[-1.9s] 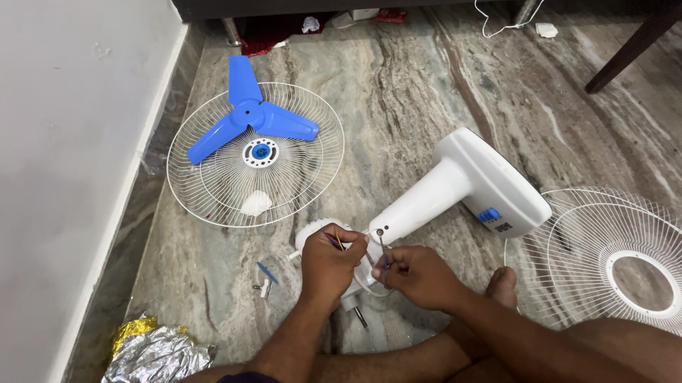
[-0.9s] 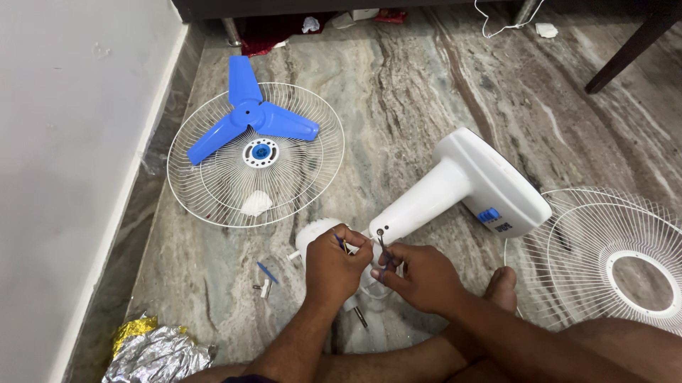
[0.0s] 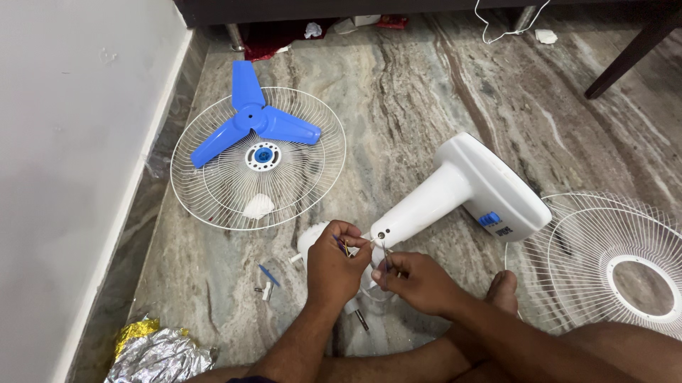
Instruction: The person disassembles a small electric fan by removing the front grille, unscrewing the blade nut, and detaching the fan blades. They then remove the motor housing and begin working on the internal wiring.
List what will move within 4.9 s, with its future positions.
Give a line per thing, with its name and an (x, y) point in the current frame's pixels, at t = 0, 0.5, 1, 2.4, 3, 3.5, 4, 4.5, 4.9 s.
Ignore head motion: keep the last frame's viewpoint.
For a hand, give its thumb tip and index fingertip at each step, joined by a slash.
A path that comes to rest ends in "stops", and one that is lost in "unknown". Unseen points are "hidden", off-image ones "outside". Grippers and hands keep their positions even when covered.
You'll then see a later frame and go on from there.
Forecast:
left hand: (371, 245)/(358, 236) (376, 246)/(364, 236) (377, 249)/(365, 237) (378, 246)/(378, 244) (380, 250)/(378, 246) stops
right hand: (376, 277)/(385, 284) (375, 277)/(384, 285) (377, 274)/(386, 286) (381, 280)/(388, 288) (383, 281)/(397, 288) (382, 281)/(396, 287) (383, 284)/(396, 288) (384, 281)/(399, 281) (384, 284)/(395, 280)

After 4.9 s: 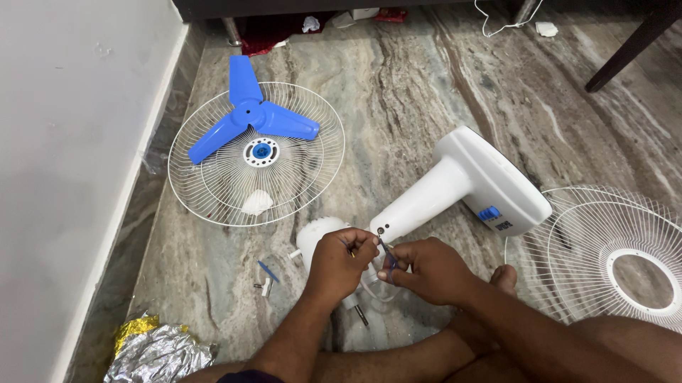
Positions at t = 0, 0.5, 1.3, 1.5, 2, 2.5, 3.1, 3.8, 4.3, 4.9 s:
right hand: (382, 278)/(393, 274) (383, 277)/(396, 279) (382, 280)/(398, 281) (383, 279)/(398, 282) (383, 281)/(397, 279) (383, 282)/(404, 282) (383, 282)/(403, 283) (381, 282)/(403, 284) (383, 281)/(400, 286) (388, 279)/(401, 266)

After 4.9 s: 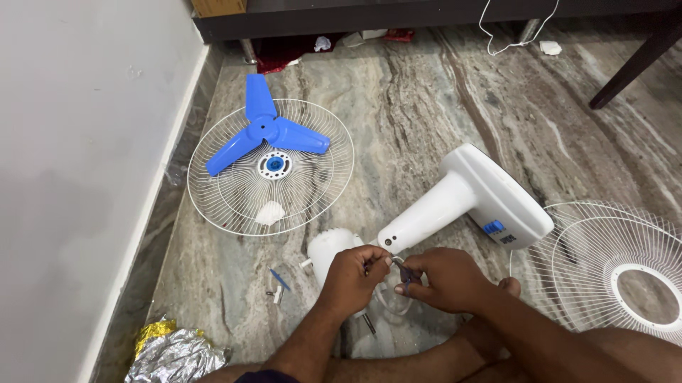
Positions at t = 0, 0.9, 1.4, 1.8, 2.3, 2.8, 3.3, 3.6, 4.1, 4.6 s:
small purple-handled scissors: (405, 270) (410, 261) (413, 248) (400, 263) (400, 266) (400, 265) (400, 268) stops
left hand: (389, 262)/(391, 264) (388, 257)/(389, 257) (384, 252)/(387, 250) (393, 262)/(390, 251) (386, 256)/(390, 256) (388, 257)/(391, 260) (386, 258)/(389, 259) stops
right hand: (398, 292)/(411, 280) (406, 268)/(406, 268) (402, 263)/(408, 247) (394, 276)/(389, 271) (393, 290)/(399, 280) (392, 286)/(403, 280) (393, 287)/(410, 285) (392, 293)/(415, 294) stops

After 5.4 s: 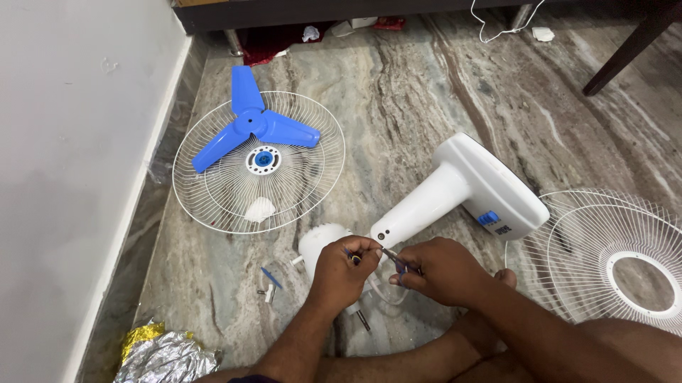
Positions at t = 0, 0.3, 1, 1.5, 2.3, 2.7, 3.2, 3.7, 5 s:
small purple-handled scissors: (397, 262) (399, 262) (392, 262) (393, 260) (396, 258) (396, 258) (395, 262) (397, 260) (404, 248)
right hand: (393, 282)/(407, 272) (391, 285)/(406, 272) (384, 284)/(406, 282) (387, 283)/(404, 280) (391, 282)/(410, 277) (389, 282)/(412, 279) (387, 285)/(408, 284) (390, 284)/(411, 279) (395, 267)/(395, 258)

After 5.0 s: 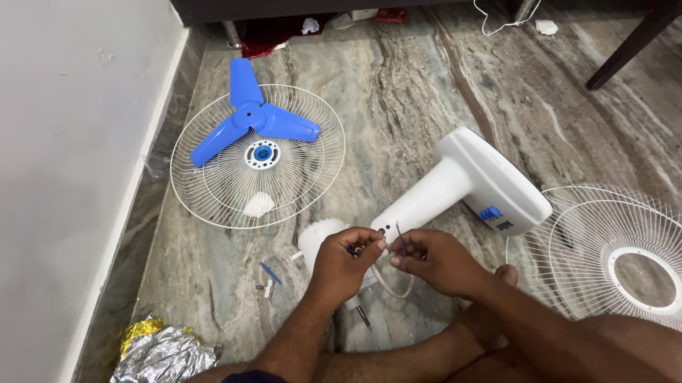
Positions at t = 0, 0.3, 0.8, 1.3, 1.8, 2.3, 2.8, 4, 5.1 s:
small purple-handled scissors: (403, 245) (391, 258) (393, 253) (399, 245) (388, 260) (408, 235) (408, 234) (410, 233) (415, 229)
white cable with coloured wire ends: (370, 262) (381, 258) (381, 253) (385, 243) (374, 250) (378, 257) (384, 255) stops
left hand: (383, 246)/(382, 242) (376, 243)/(380, 235) (367, 234)/(370, 235) (313, 207)/(320, 205) (376, 238)/(379, 246) (384, 252)/(379, 256) (389, 253)/(385, 265) (382, 247)/(382, 250) (391, 252)/(388, 253)
right hand: (394, 264)/(393, 255) (384, 276)/(383, 270) (385, 269)/(384, 270) (387, 265)/(390, 265) (380, 268)/(376, 268) (398, 248)/(397, 237) (397, 250)/(398, 241) (400, 247)/(400, 243) (397, 243)/(401, 240)

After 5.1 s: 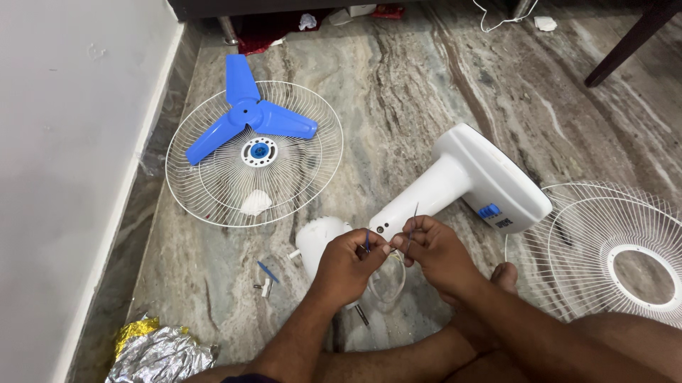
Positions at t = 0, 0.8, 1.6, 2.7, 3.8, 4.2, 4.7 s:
small purple-handled scissors: (413, 227) (411, 228) (421, 226) (422, 228) (431, 219) (413, 228) (412, 230)
white cable with coloured wire ends: (385, 256) (386, 257) (390, 261) (386, 259) (377, 258) (371, 256) (376, 258)
left hand: (389, 250)/(387, 251) (389, 252)/(387, 255) (390, 251)/(390, 244) (366, 232)/(363, 235) (385, 247)/(388, 250) (372, 235)/(383, 248) (378, 243)/(388, 255)
right hand: (396, 241)/(399, 237) (394, 243)/(399, 238) (405, 239)/(407, 236) (409, 234)/(409, 231) (419, 226)/(423, 223) (400, 240)/(401, 238) (397, 245)/(399, 238)

